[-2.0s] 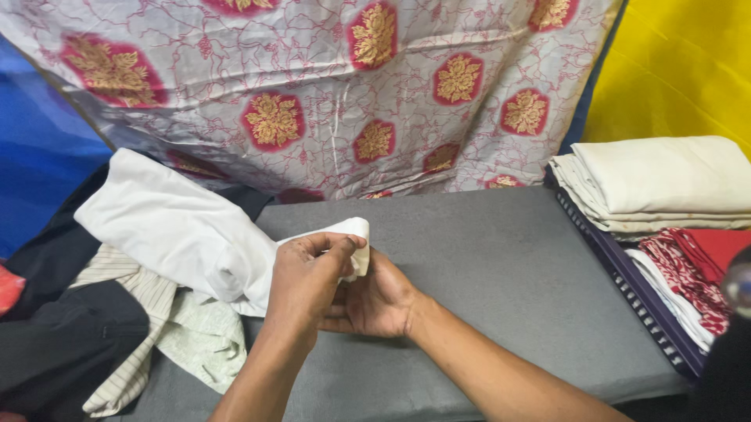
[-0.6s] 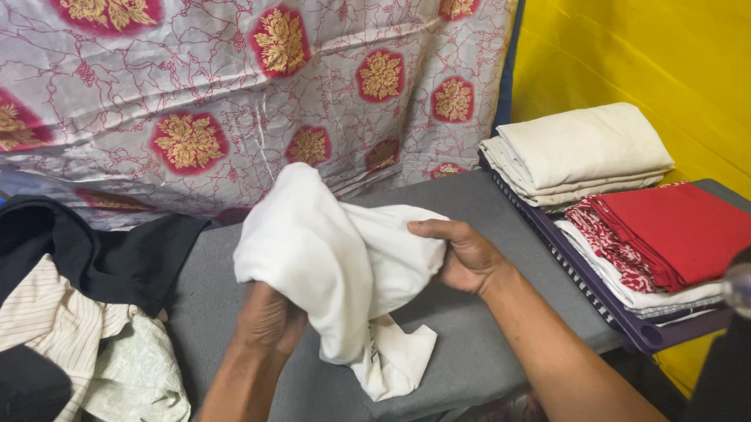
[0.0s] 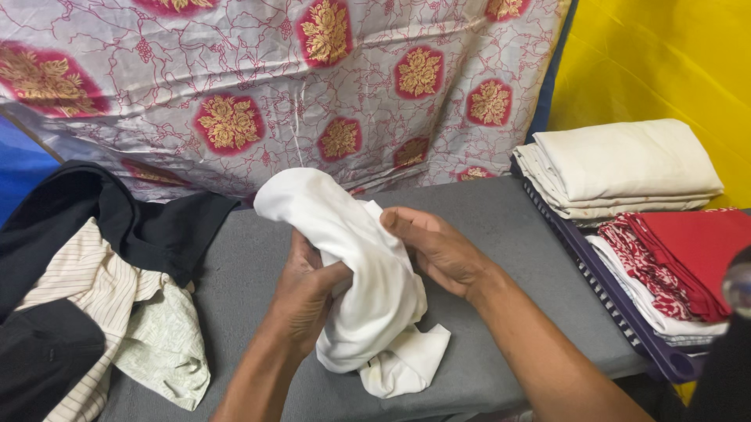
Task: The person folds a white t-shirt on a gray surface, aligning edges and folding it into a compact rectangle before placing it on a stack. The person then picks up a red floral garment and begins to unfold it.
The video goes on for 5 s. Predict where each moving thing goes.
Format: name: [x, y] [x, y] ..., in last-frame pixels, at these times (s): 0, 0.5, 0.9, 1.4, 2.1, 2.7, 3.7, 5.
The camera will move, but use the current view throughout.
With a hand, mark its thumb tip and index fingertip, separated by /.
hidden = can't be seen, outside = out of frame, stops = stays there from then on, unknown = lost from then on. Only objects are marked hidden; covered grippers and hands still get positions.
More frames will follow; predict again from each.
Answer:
white printed t-shirt: [364, 281] [379, 254] [372, 267] [365, 273] [409, 250] [365, 298] [410, 270] [416, 287]
left hand: [354, 270]/[330, 209] [317, 247]/[325, 220] [319, 232]/[312, 212] [319, 195]/[305, 202] [342, 318]/[332, 288] [359, 213]/[376, 217] [284, 207]/[312, 207] [356, 260]/[387, 292]
right hand: [392, 218]/[368, 223] [446, 192]/[410, 174] [425, 196]/[404, 184] [436, 183]/[402, 200] [530, 125]/[495, 132] [383, 301]/[361, 282] [478, 211]/[461, 209] [514, 187]/[484, 177]

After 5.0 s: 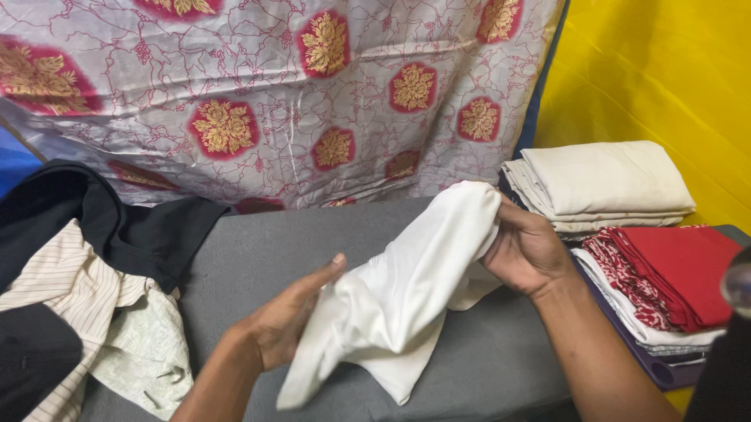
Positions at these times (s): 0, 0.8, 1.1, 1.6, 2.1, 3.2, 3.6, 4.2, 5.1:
white printed t-shirt: [399, 293] [387, 236] [360, 293] [343, 288] [374, 331] [363, 348] [389, 322] [378, 333] [378, 309]
left hand: [340, 265]/[370, 298] [399, 218]/[388, 226] [364, 289]/[325, 279] [290, 238]/[298, 251] [355, 269]/[376, 268] [321, 303]/[340, 279] [358, 335]/[368, 319] [297, 210]/[308, 221] [204, 249]/[279, 244]
right hand: [495, 196]/[467, 186] [510, 201]/[467, 209] [413, 244]/[406, 265] [416, 288]/[420, 292] [436, 250]/[424, 240] [428, 220]/[418, 242] [441, 233]/[412, 208] [452, 264]/[427, 247] [449, 241]/[427, 260]

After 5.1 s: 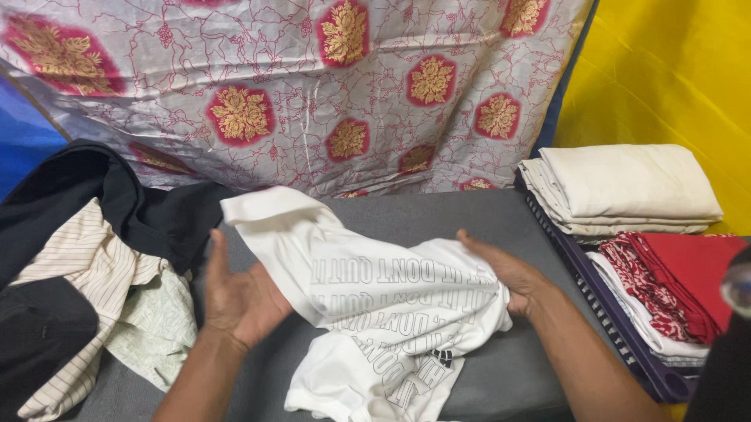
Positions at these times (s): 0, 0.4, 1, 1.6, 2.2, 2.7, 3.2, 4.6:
white printed t-shirt: [387, 302] [386, 307] [372, 285] [374, 292] [374, 302] [377, 304] [371, 303] [355, 285]
left hand: [221, 233]/[293, 233] [304, 245]/[315, 252] [315, 259]/[303, 272] [308, 267]/[338, 266] [260, 312]/[257, 330] [299, 275]/[297, 282] [282, 207]/[288, 212] [240, 273]/[243, 287]
right hand: [463, 239]/[439, 258] [454, 233]/[438, 238] [448, 234]/[447, 257] [407, 288]/[394, 286] [485, 315]/[468, 308] [453, 259]/[465, 261] [454, 210]/[445, 218] [462, 267]/[462, 272]

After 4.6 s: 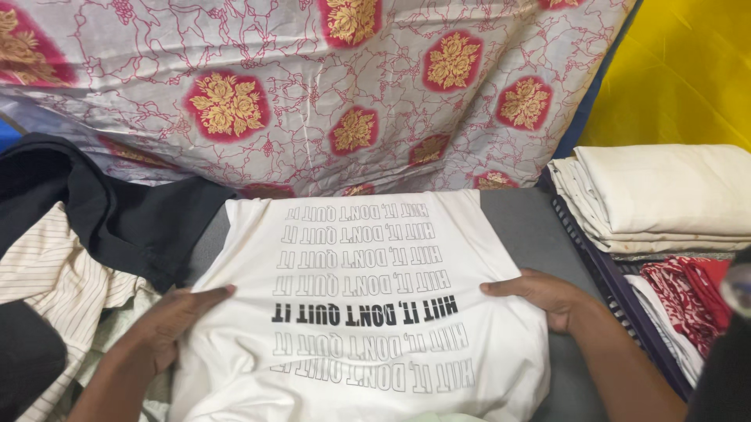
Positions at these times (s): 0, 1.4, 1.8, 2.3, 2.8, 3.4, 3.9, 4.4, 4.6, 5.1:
white printed t-shirt: [364, 305] [366, 295] [365, 296] [362, 300] [367, 311] [372, 314] [368, 321] [373, 312] [367, 325] [351, 322]
left hand: [233, 294]/[237, 303] [226, 188]/[226, 190] [227, 214]/[220, 194] [254, 343]/[234, 356] [194, 380]/[177, 380] [179, 382]/[159, 376] [130, 406]/[80, 397] [348, 351]/[343, 319] [417, 328]/[411, 320] [496, 295]/[475, 310]
right hand: [484, 287]/[480, 287] [470, 184]/[471, 170] [470, 210]/[498, 187] [470, 309]/[466, 297] [531, 333]/[525, 334] [541, 323]/[550, 322] [547, 307]/[549, 313] [549, 354]/[564, 338] [539, 334]/[549, 299] [491, 366]/[500, 346]

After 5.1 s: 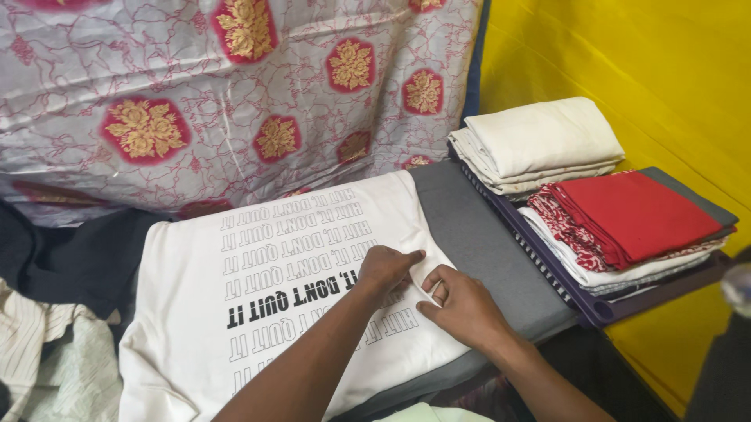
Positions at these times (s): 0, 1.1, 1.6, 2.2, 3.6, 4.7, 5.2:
white printed t-shirt: [293, 302] [305, 298] [306, 298] [295, 296] [324, 281] [280, 297] [276, 311]
left hand: [422, 253]/[408, 271] [399, 305]/[386, 300] [416, 304]/[411, 311] [415, 233]/[409, 253] [323, 168]/[324, 173] [314, 250]/[281, 225] [293, 294]/[295, 293]
right hand: [421, 310]/[428, 292] [471, 329]/[479, 317] [474, 332]/[486, 299] [442, 269]/[436, 275] [413, 300]/[412, 305] [313, 377]/[319, 371] [404, 372]/[405, 299]

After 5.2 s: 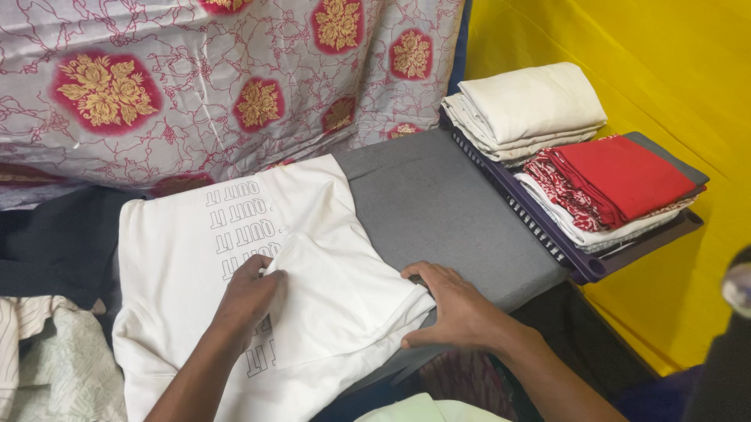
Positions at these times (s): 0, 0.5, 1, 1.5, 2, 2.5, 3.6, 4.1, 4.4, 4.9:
white printed t-shirt: [268, 293] [272, 293] [269, 297] [272, 296] [259, 298] [262, 310] [258, 313] [281, 287] [298, 284] [311, 285]
left hand: [283, 275]/[285, 274] [286, 277]/[285, 275] [284, 281]/[282, 281] [284, 288]/[286, 288] [262, 325]/[262, 335] [223, 352]/[197, 351] [149, 256]/[110, 270] [150, 189]/[129, 194] [212, 155]/[210, 152] [303, 154]/[311, 149]
right hand: [403, 345]/[401, 273] [426, 342]/[431, 323] [439, 373]/[449, 376] [404, 311]/[412, 307] [381, 312]/[381, 312] [345, 320]/[343, 314] [169, 326]/[161, 333] [215, 306]/[196, 303] [280, 297]/[265, 297] [395, 309]/[387, 320]

